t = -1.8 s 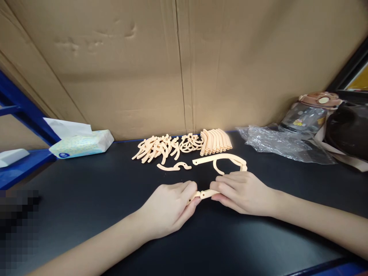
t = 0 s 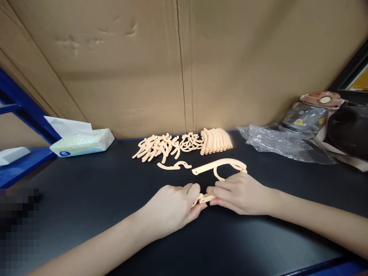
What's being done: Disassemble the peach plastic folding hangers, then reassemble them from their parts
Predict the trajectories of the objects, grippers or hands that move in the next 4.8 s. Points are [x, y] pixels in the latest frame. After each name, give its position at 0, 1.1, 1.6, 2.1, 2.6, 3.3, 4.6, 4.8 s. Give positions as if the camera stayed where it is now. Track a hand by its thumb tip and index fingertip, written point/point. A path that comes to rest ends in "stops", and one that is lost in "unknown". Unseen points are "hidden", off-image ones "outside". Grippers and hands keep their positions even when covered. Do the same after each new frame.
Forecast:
peach folding hanger body with hook: [230, 169] [229, 171] [231, 168] [229, 168] [228, 170] [223, 175] stops
right hand: [212, 204]/[210, 194] [211, 204]/[211, 195] [213, 198]/[212, 191] [211, 203]/[210, 193] [210, 204]/[210, 195] [211, 201]/[208, 202] [210, 199]/[209, 194] [210, 199]/[209, 194]

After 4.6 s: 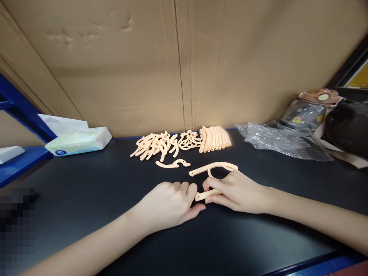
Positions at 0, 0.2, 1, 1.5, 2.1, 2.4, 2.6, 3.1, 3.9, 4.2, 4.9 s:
peach folding hanger body with hook: [221, 172] [222, 173] [222, 173] [221, 172] [218, 170] [221, 180] [224, 183] [225, 180] [224, 181] [223, 182] [222, 185]
peach notched hanger end piece: hidden hidden hidden hidden hidden hidden [150, 193] [170, 177] [202, 178] [204, 183] [206, 193]
left hand: [200, 206]/[186, 201] [200, 206]/[187, 201] [200, 206]/[186, 202] [202, 204]/[187, 201] [197, 197]/[189, 201] [196, 199]/[189, 201] [194, 201]/[190, 203] [191, 200]/[197, 197] [193, 204]/[202, 199] [202, 211]/[201, 206] [189, 205]/[209, 203]
right hand: [208, 197]/[208, 192] [208, 197]/[208, 192] [207, 197]/[208, 192] [208, 195]/[208, 191] [211, 194]/[210, 190] [217, 166]/[213, 158] [215, 170]/[213, 167] [217, 164]/[218, 165] [220, 161]/[221, 163] [218, 163]/[219, 164] [215, 171]/[217, 172]

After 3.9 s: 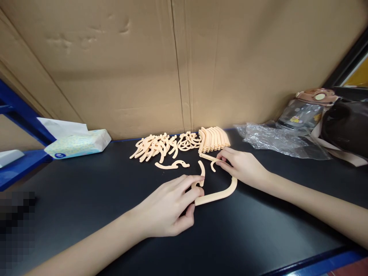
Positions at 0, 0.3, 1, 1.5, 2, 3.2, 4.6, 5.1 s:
peach folding hanger body with hook: [223, 181] [221, 182] [221, 185] [218, 198] [217, 202] [200, 204] [188, 188] [186, 187]
peach notched hanger end piece: [201, 179] [203, 184] [205, 193] [204, 194] [201, 192] [197, 183] [197, 178] [194, 179]
left hand: [192, 205]/[201, 200] [201, 212]/[200, 206] [188, 206]/[207, 204] [189, 196]/[211, 191] [189, 195]/[207, 192] [193, 191]/[200, 195] [183, 180]/[194, 183] [170, 162]/[179, 162]
right hand: [219, 162]/[220, 163] [217, 163]/[218, 165] [214, 172]/[216, 172] [214, 186]/[204, 175] [213, 189]/[209, 189] [213, 178]/[213, 181] [213, 192]/[210, 190] [214, 191]/[210, 190]

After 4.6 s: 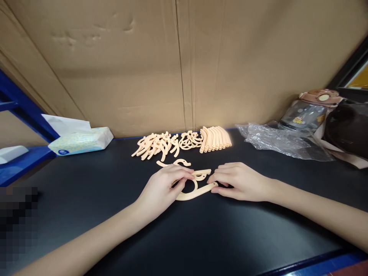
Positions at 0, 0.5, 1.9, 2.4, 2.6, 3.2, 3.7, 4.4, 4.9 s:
peach folding hanger body with hook: [190, 186] [187, 185] [186, 189] [190, 195] [189, 194] [192, 189] [190, 185] [190, 187] [192, 181]
peach notched hanger end piece: [198, 177] [195, 178] [194, 180] [195, 180] [196, 181] [198, 181] [195, 174] [196, 172] [194, 169]
peach notched hanger end piece: [174, 163] [176, 164] [174, 164] [198, 192] [202, 194] [218, 177] [237, 177] [220, 172] [216, 172]
left hand: [185, 178]/[195, 182] [172, 161]/[181, 161] [166, 165]/[178, 157] [184, 188]/[197, 186] [188, 190]/[202, 186] [187, 180]/[189, 187] [186, 184]/[190, 181] [199, 203]/[196, 197] [197, 191]/[190, 197]
right hand: [214, 191]/[212, 189] [215, 190]/[212, 189] [213, 193]/[211, 192] [215, 192]/[203, 168] [214, 195]/[205, 189] [221, 154]/[223, 166] [217, 158]/[222, 164] [214, 173]/[210, 176] [214, 172]/[217, 179]

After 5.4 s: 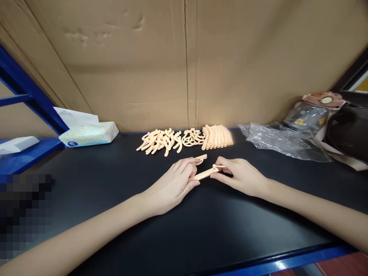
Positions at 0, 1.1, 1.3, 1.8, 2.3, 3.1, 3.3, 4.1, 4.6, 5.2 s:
peach folding hanger body with hook: [194, 172] [197, 174] [198, 175] [199, 176] [188, 180] [187, 176] [187, 178] [187, 180] [190, 181] [192, 174]
peach notched hanger end piece: [198, 163] [200, 164] [201, 165] [201, 167] [193, 157] [188, 158] [188, 158] [187, 158] [189, 159] [191, 160]
peach notched hanger end piece: [221, 166] [223, 170] [223, 172] [226, 176] [229, 180] [224, 168] [219, 171] [209, 180] [203, 182] [201, 180]
left hand: [199, 180]/[194, 186] [198, 183]/[199, 186] [198, 184]/[200, 187] [199, 184]/[200, 187] [204, 195]/[198, 174] [198, 180]/[193, 172] [201, 185]/[193, 171] [202, 188]/[194, 170] [189, 165]/[192, 157] [177, 167]/[191, 161]
right hand: [212, 175]/[222, 174] [213, 176]/[226, 179] [215, 178]/[225, 178] [216, 180]/[225, 178] [215, 197]/[226, 188] [229, 169]/[222, 179] [224, 173]/[219, 184] [222, 184]/[215, 193] [221, 203]/[211, 201] [228, 185]/[207, 193]

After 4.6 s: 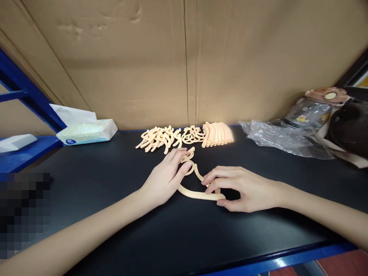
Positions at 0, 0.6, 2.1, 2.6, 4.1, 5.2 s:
peach folding hanger body with hook: [190, 179] [191, 173] [207, 186] [213, 191] [206, 176] [191, 163]
peach notched hanger end piece: [189, 157] [190, 158] [198, 172] [195, 193] [193, 182] [178, 169]
peach notched hanger end piece: [203, 180] [201, 179] [213, 174] [202, 179] [194, 168] [173, 159]
left hand: [189, 163]/[192, 155] [177, 165]/[191, 159] [191, 176]/[199, 162] [204, 210]/[208, 169] [200, 192]/[205, 163] [186, 177]/[189, 151]
right hand: [221, 202]/[211, 200] [228, 183]/[207, 192] [219, 169]/[210, 165] [215, 184]/[206, 176] [216, 173]/[227, 178] [216, 166]/[210, 164]

